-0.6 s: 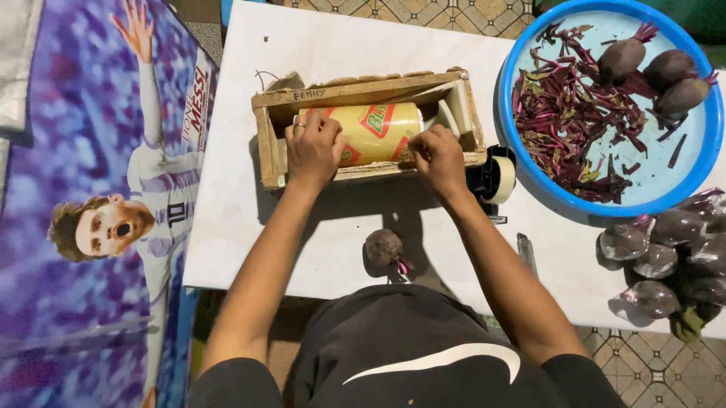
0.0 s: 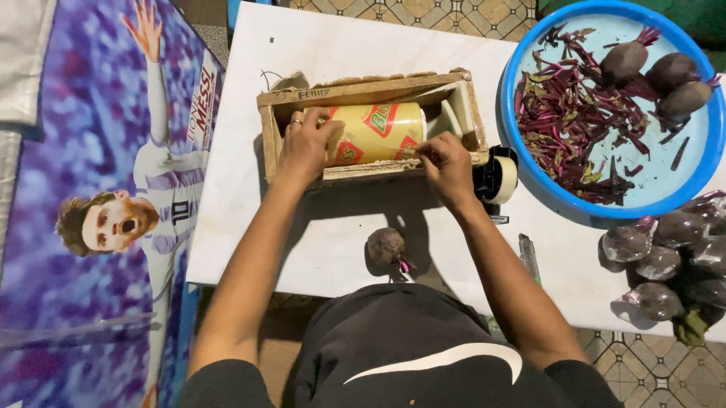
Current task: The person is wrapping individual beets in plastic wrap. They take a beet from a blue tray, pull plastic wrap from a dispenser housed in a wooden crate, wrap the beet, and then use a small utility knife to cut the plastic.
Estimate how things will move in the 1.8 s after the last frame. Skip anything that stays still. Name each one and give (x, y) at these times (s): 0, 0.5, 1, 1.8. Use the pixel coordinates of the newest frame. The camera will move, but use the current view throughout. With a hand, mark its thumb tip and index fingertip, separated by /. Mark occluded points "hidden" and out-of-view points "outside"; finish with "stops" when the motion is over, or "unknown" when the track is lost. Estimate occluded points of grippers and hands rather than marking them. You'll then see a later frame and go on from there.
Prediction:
left hand: (336, 139)/(337, 129) (321, 130)/(316, 125) (328, 131)/(320, 128) (331, 149)/(331, 145)
right hand: (420, 154)/(417, 149) (421, 153)/(419, 149) (419, 154)/(417, 148) (439, 141)/(435, 135)

